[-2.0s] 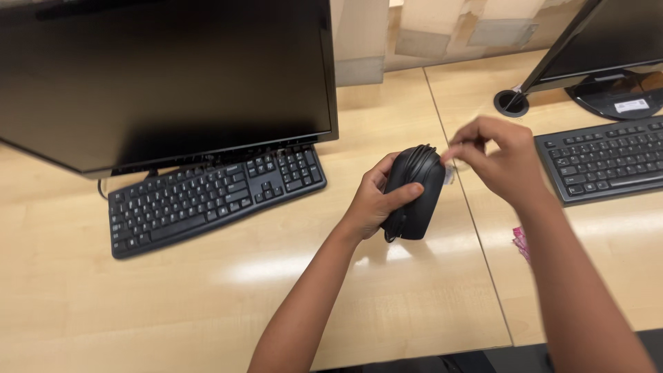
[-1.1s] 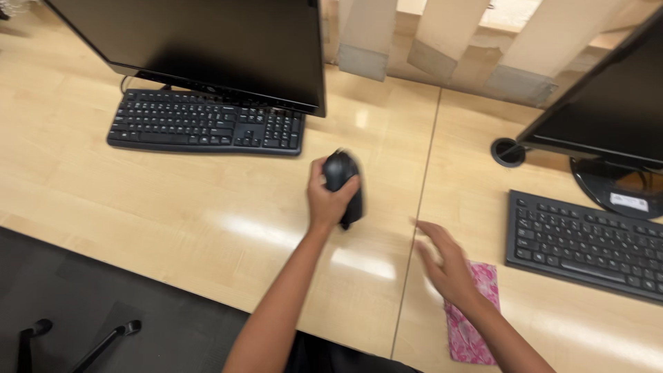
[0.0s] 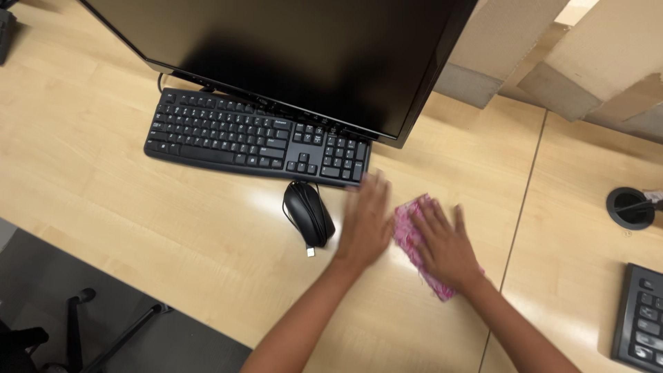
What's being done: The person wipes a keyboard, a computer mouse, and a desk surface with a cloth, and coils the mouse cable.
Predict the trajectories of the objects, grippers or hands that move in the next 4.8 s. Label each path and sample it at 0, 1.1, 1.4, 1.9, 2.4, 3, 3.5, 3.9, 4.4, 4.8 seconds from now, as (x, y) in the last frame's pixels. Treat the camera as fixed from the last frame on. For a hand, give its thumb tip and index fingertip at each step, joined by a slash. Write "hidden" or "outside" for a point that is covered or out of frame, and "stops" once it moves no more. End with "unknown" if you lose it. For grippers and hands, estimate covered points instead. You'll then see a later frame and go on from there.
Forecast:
pink patterned cloth: (425, 247) (404, 154) (387, 104) (417, 130) (463, 151) (456, 170) (412, 234) (485, 197) (471, 147) (572, 138)
left hand: (398, 213)/(386, 178) (401, 214)/(393, 174) (401, 212)/(392, 173) (400, 204)/(394, 169) (398, 197)/(391, 166) (402, 203)/(391, 171) (409, 220)/(398, 172) (412, 222)/(402, 171) (412, 215)/(404, 172) (410, 207)/(407, 169)
right hand: (411, 238)/(411, 206) (391, 150)/(404, 121) (390, 131)/(387, 85) (422, 114)/(419, 96) (454, 148)/(463, 120) (444, 165)/(450, 137) (394, 242)/(395, 211) (465, 196)/(471, 167) (459, 143)/(459, 119) (572, 125)/(595, 105)

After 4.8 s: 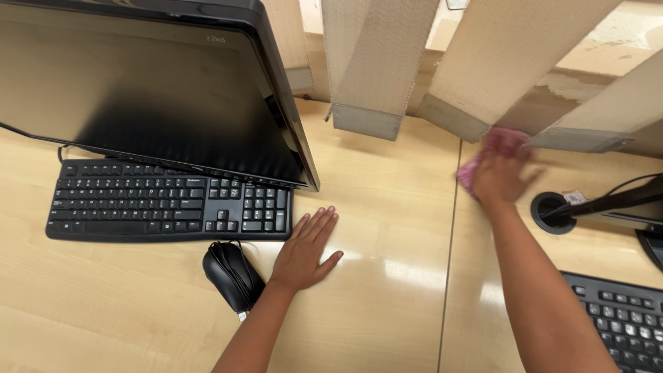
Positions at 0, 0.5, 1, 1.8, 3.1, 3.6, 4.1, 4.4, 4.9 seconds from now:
pink patterned cloth: (491, 161) (431, 225) (503, 259) (460, 246) (443, 232) (450, 272) (498, 305) (370, 315) (501, 369)
left hand: (341, 252)/(335, 213) (340, 254)/(334, 216) (339, 252)/(332, 216) (349, 232)/(341, 212) (364, 229)/(354, 194) (354, 249)/(350, 218) (349, 281)/(343, 247) (342, 296)/(339, 263) (332, 325)/(321, 293)
right hand: (486, 151)/(504, 130) (421, 224)/(427, 196) (487, 252)/(511, 229) (435, 247)/(449, 217) (426, 236)/(426, 208) (430, 267)/(439, 236) (474, 290)/(496, 264) (356, 316)/(354, 283) (478, 355)/(503, 327)

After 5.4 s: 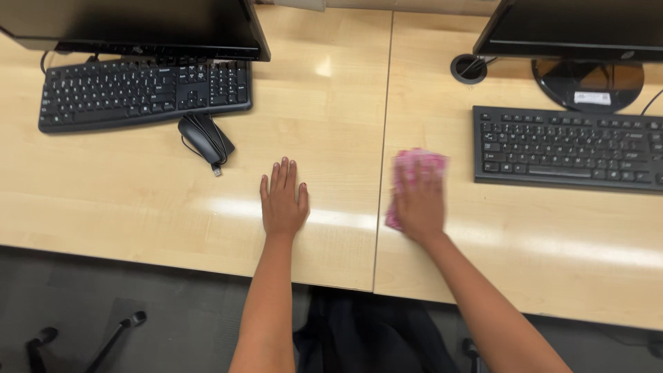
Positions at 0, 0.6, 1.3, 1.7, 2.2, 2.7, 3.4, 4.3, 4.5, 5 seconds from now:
pink patterned cloth: (415, 189) (454, 217) (468, 249) (456, 228) (563, 223) (515, 223) (490, 283) (559, 225) (650, 232) outside
left hand: (302, 186)/(292, 162) (309, 188)/(296, 164) (385, 209)/(365, 182) (383, 210)/(358, 182) (381, 212)/(356, 185) (381, 212)/(356, 185) (481, 204)/(465, 172) (468, 207)/(447, 175) (466, 207)/(445, 176) (460, 205)/(444, 174)
right hand: (396, 189)/(400, 160) (436, 214)/(442, 185) (454, 254)/(447, 225) (444, 236)/(437, 208) (549, 221)/(549, 192) (502, 226)/(494, 198) (480, 291)/(469, 260) (547, 229)/(547, 201) (632, 228)/(642, 204) outside

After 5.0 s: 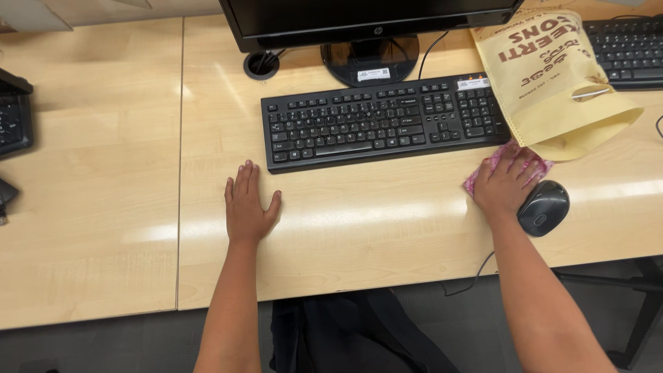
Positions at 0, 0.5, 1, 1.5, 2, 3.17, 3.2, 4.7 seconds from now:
pink patterned cloth: (506, 171) (414, 218) (358, 198) (418, 195) (408, 184) (454, 259) (466, 259) (602, 215)
yellow printed bag: (551, 83) (551, 83) (551, 83) (551, 83) (551, 83) (551, 83) (551, 83) (566, 96)
left hand: (277, 193)/(255, 166) (278, 191)/(255, 166) (280, 181)/(259, 161) (301, 196)/(283, 175) (305, 198)/(286, 177) (362, 182)/(339, 168) (374, 180)/(352, 167) (533, 150)/(537, 134)
right hand: (487, 162)/(516, 143) (396, 224)/(396, 195) (340, 198)/(342, 172) (404, 201)/(401, 173) (387, 191)/(384, 165) (460, 262)/(440, 248) (473, 264)/(453, 250) (591, 212)/(592, 186)

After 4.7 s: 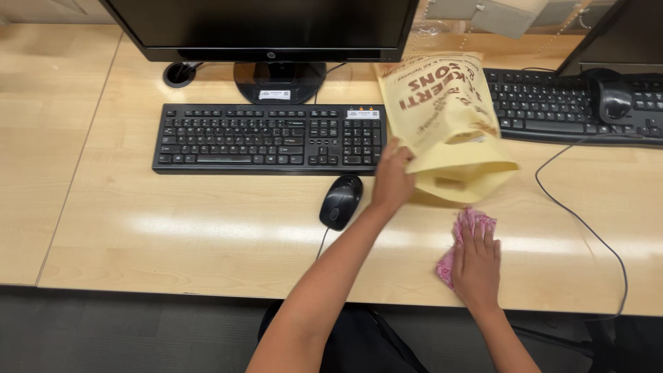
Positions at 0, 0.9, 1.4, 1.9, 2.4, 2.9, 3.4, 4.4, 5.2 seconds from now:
pink patterned cloth: (466, 247) (566, 261) (548, 263) (575, 209) (486, 137) (417, 79) (459, 66) (400, 93) (427, 99)
glossy black mouse with loose cable: (341, 202) (341, 202) (341, 202) (341, 202) (341, 202) (341, 202) (341, 202) (341, 202) (390, 214)
yellow printed bag: (445, 124) (561, 176) (524, 190) (475, 202) outside outside (488, 23) stops
left hand: (409, 173)/(413, 157) (465, 192)/(443, 181) (443, 229)/(438, 196) (377, 129)/(401, 123) (472, 40)/(475, 40) outside (504, 83)/(508, 66) (375, 142)/(364, 119) (386, 250)/(385, 205)
right hand: (456, 242)/(462, 216) (578, 246)/(577, 238) (572, 217)/(578, 207) (576, 237)/(583, 235) (598, 139)/(601, 142) (427, 131)/(432, 101) (435, 78)/(462, 59) (393, 101)/(379, 93) (419, 91)/(420, 82)

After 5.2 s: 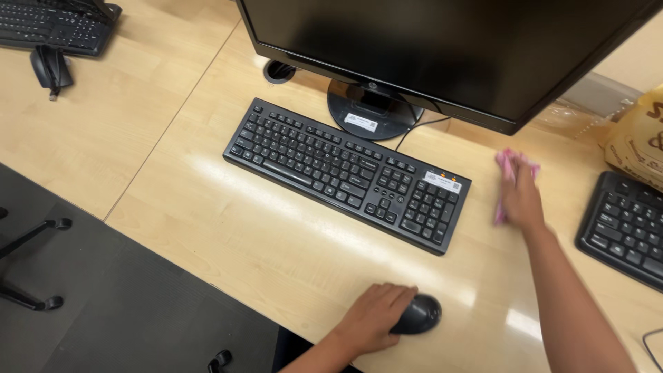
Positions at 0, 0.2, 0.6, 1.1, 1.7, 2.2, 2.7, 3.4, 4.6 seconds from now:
pink patterned cloth: (513, 181) (449, 152) (462, 158) (472, 252) (367, 288) (486, 282) outside (424, 249) (270, 129)
glossy black mouse with loose cable: (412, 314) (411, 312) (416, 318) (404, 320) (338, 327) (416, 292) (504, 252) (516, 261) (516, 261)
black keyboard with white sticker: (347, 175) (347, 175) (347, 175) (347, 175) (347, 175) (347, 175) (347, 175) (321, 174) (334, 172)
left hand: (396, 334)/(414, 290) (398, 338)/(411, 287) (400, 344)/(414, 293) (382, 341)/(405, 298) (306, 343)/(343, 302) (392, 316)/(405, 263) (509, 283)/(484, 242) (320, 200)/(318, 177) (234, 139)/(242, 120)
right hand: (508, 171)/(513, 158) (450, 133)/(437, 132) (464, 161)/(448, 151) (449, 280)/(446, 249) (357, 298)/(354, 269) (457, 291)/(461, 266) outside/(489, 356) (419, 269)/(419, 248) (265, 146)/(259, 120)

